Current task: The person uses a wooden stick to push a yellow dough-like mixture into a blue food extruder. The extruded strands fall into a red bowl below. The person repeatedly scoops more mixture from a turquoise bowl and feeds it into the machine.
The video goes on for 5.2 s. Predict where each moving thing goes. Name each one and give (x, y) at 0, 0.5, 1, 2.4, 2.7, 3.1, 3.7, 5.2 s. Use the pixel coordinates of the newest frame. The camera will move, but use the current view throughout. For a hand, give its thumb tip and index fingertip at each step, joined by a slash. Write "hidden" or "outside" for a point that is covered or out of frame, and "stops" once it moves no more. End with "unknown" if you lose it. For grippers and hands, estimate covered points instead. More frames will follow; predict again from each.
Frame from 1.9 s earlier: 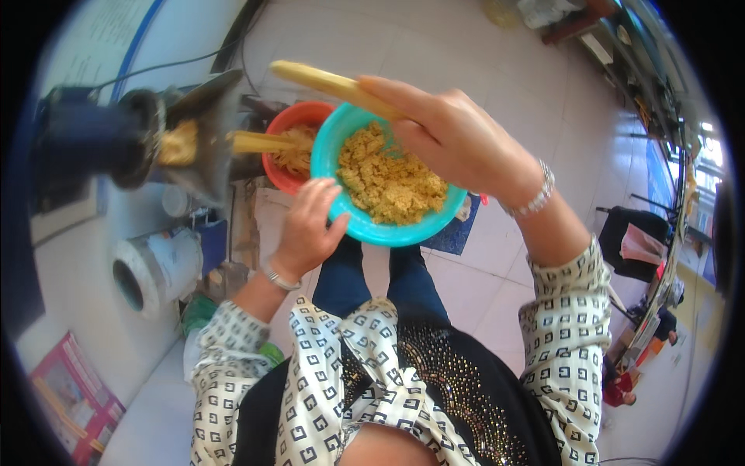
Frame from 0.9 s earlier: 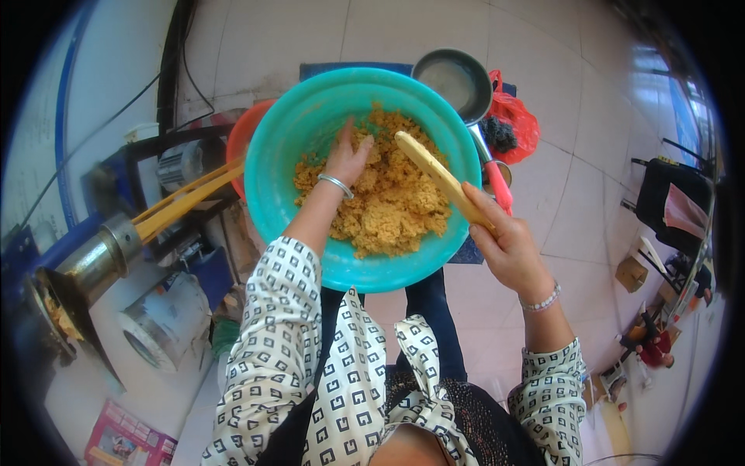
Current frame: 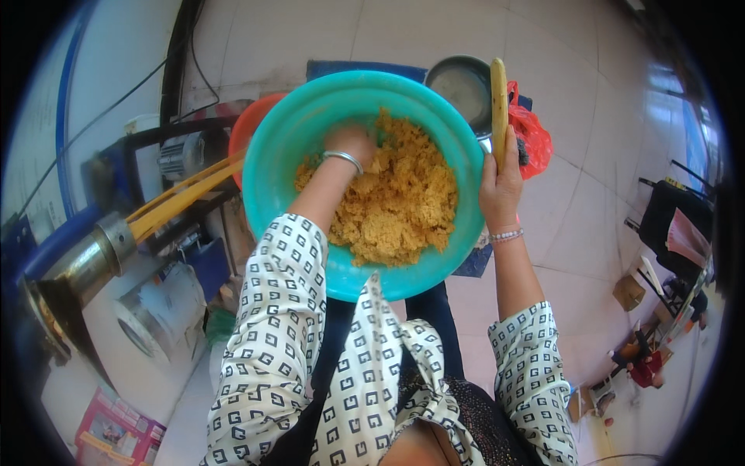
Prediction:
wooden stick: (499, 114) (499, 117) (490, 111) (481, 103) (473, 101) (471, 101) (478, 106) (464, 109)
large lump of yellow dough: hidden hidden hidden (357, 137) (343, 153) (352, 142) (363, 148) (374, 143)
left hand: (376, 143)/(362, 143) (386, 155)/(378, 150) (386, 201)/(383, 169) (361, 167)/(333, 145) (344, 166)/(312, 144) (355, 126)/(343, 132) (352, 120)/(343, 125) (386, 150)/(358, 135)
right hand: (489, 157)/(508, 128) (496, 165)/(510, 135) (491, 153)/(504, 127) (489, 145)/(498, 118) (479, 141)/(487, 118) (479, 145)/(485, 121) (489, 151)/(492, 128) (479, 148)/(479, 129)

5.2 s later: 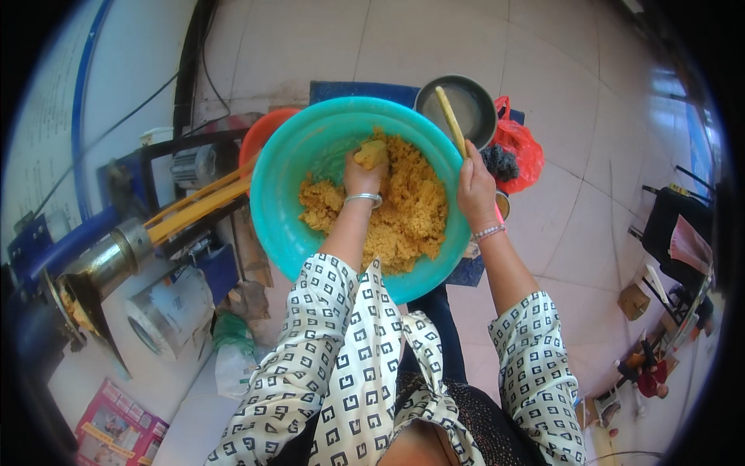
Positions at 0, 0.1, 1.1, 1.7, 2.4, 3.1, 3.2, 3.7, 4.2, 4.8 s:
wooden stick: (453, 123) (453, 124) (487, 127) (151, 266) (166, 215) (159, 194) (163, 197) (159, 229) (172, 196) (179, 198)
large lump of yellow dough: (371, 155) (364, 156) (375, 226) (345, 279) (348, 247) (358, 210) (362, 206) (365, 216) (341, 213) (362, 193)
small lump of yellow dough: (79, 308) (79, 308) (79, 308) (96, 324) (131, 269) (132, 258) (133, 251) (126, 284) (141, 249) (147, 248)
left hand: (382, 162)/(356, 148) (371, 163)/(351, 149) (341, 208)/(374, 194) (285, 237)/(368, 233) (302, 219)/(345, 189) (335, 191)/(343, 169) (337, 185)/(345, 162) (330, 183)/(347, 161) (291, 184)/(333, 165) (353, 193)/(357, 155)
right hand: (466, 160)/(468, 142) (467, 160)/(468, 142) (493, 162)/(496, 145) (222, 294)/(147, 266) (213, 219)/(167, 203) (205, 207)/(163, 178) (201, 208)/(161, 181) (211, 245)/(161, 217) (220, 203)/(175, 180) (216, 208)/(182, 183)

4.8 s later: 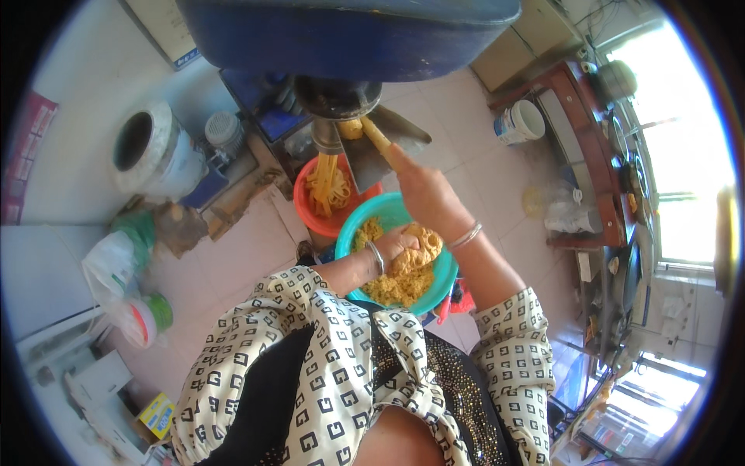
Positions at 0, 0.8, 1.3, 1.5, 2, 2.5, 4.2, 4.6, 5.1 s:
wooden stick: (384, 144) (397, 183) (395, 153) (395, 150) (390, 146) (389, 145) (388, 148) (390, 145) (385, 149)
large lump of yellow dough: (416, 249) (399, 251) (411, 244) (416, 243) (416, 256) (413, 259) (415, 252) (418, 246) (410, 251)
left hand: (417, 245)/(429, 231) (410, 229)/(425, 225) (411, 243)/(421, 225) (412, 242)/(428, 229) (410, 228)/(436, 238) (422, 243)/(433, 237) (413, 237)/(429, 229) (411, 253)/(422, 226) (409, 232)/(416, 226)
right hand: (403, 180)/(396, 145) (418, 209)/(401, 188) (417, 196)/(411, 155) (420, 193)/(413, 152) (413, 186)/(405, 151) (405, 182)/(399, 145) (414, 189)/(403, 152) (414, 180)/(405, 143) (412, 189)/(401, 153)

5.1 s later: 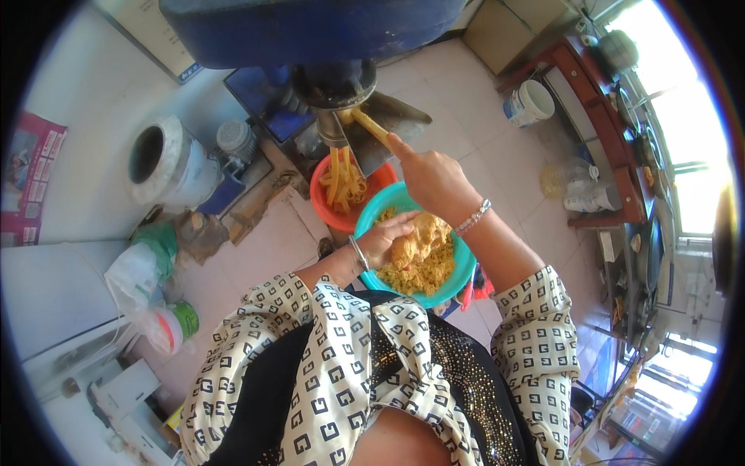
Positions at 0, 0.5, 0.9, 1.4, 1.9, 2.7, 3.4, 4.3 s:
wooden stick: (380, 133) (377, 136) (377, 136) (376, 132) (374, 141) (380, 130) (382, 124) (425, 115)
large lump of yellow dough: (419, 239) (407, 232) (407, 229) (401, 235) (392, 231) (394, 233) (404, 232) (369, 162)
left hand: (415, 219)/(424, 213) (403, 230)/(421, 227) (400, 243)/(409, 224) (381, 215)/(408, 227) (371, 216)/(400, 219) (375, 223)/(397, 219) (381, 221)/(407, 224) (362, 163)/(360, 145)
right hand: (412, 173)/(397, 136) (414, 180)/(398, 138) (414, 176)/(398, 138) (408, 171)/(394, 134) (408, 178)/(391, 139) (414, 167)/(399, 130) (408, 154)/(394, 123) (459, 151)/(443, 121)

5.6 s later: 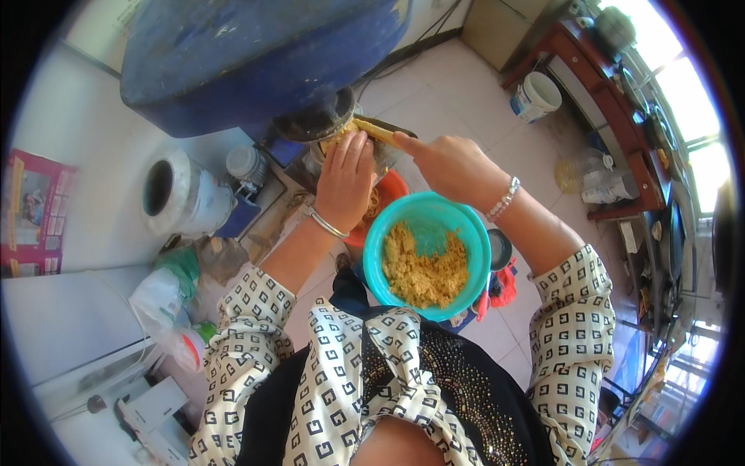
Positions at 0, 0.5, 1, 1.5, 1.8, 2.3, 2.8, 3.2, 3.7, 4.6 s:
wooden stick: (385, 136) (387, 141) (398, 132) (386, 142) (382, 133) (389, 140) (395, 129) (386, 138) (384, 142) (386, 153)
large lump of yellow dough: (343, 142) (349, 146) (349, 149) (359, 147) (360, 145) (352, 144) (350, 143) (353, 148) (352, 148) (350, 142)
left hand: (373, 175)/(370, 142) (371, 191)/(359, 151) (371, 201)/(358, 161) (382, 188)/(373, 150) (382, 181)/(376, 148) (387, 182)/(384, 152) (384, 175)/(379, 163) (387, 179)/(381, 169) (386, 180)/(381, 170) (381, 184)/(373, 152)
right hand: (426, 163)/(401, 135) (425, 166)/(404, 139) (449, 162)/(423, 130) (434, 179)/(406, 139) (421, 164)/(396, 127) (429, 168)/(404, 137) (438, 160)/(413, 127) (425, 170)/(400, 134) (420, 164)/(397, 136) (427, 188)/(402, 148)

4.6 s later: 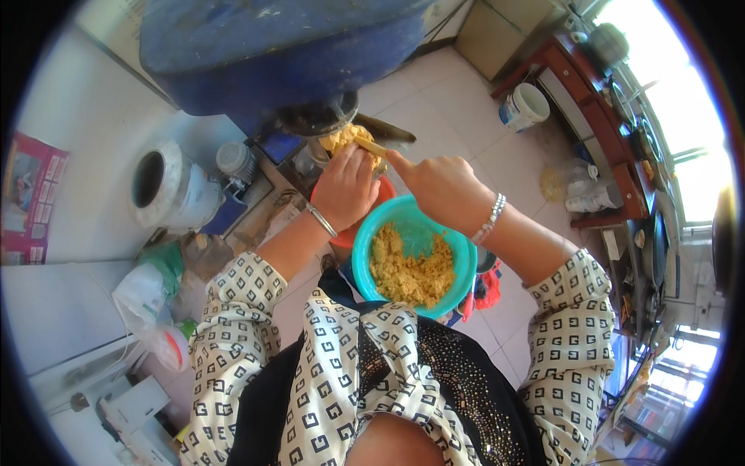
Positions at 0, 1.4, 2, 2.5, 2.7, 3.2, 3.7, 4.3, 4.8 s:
wooden stick: (382, 153) (380, 136) (372, 137) (371, 138) (371, 134) (389, 170) (400, 154) (405, 141) (374, 140)
left hand: (374, 182)/(369, 152) (373, 173)/(369, 167) (371, 174)/(365, 172) (372, 176)/(366, 175) (369, 174)/(363, 167) (367, 212)/(357, 172) (377, 179)/(365, 150) (385, 181)/(376, 147) (390, 185)/(375, 160)
right hand: (418, 187)/(396, 149) (412, 167)/(400, 136) (403, 170)/(387, 137) (399, 161)/(386, 144) (403, 151)/(382, 131) (436, 208)/(415, 174) (433, 189)/(414, 151) (429, 178)/(413, 141) (399, 175)/(386, 142)

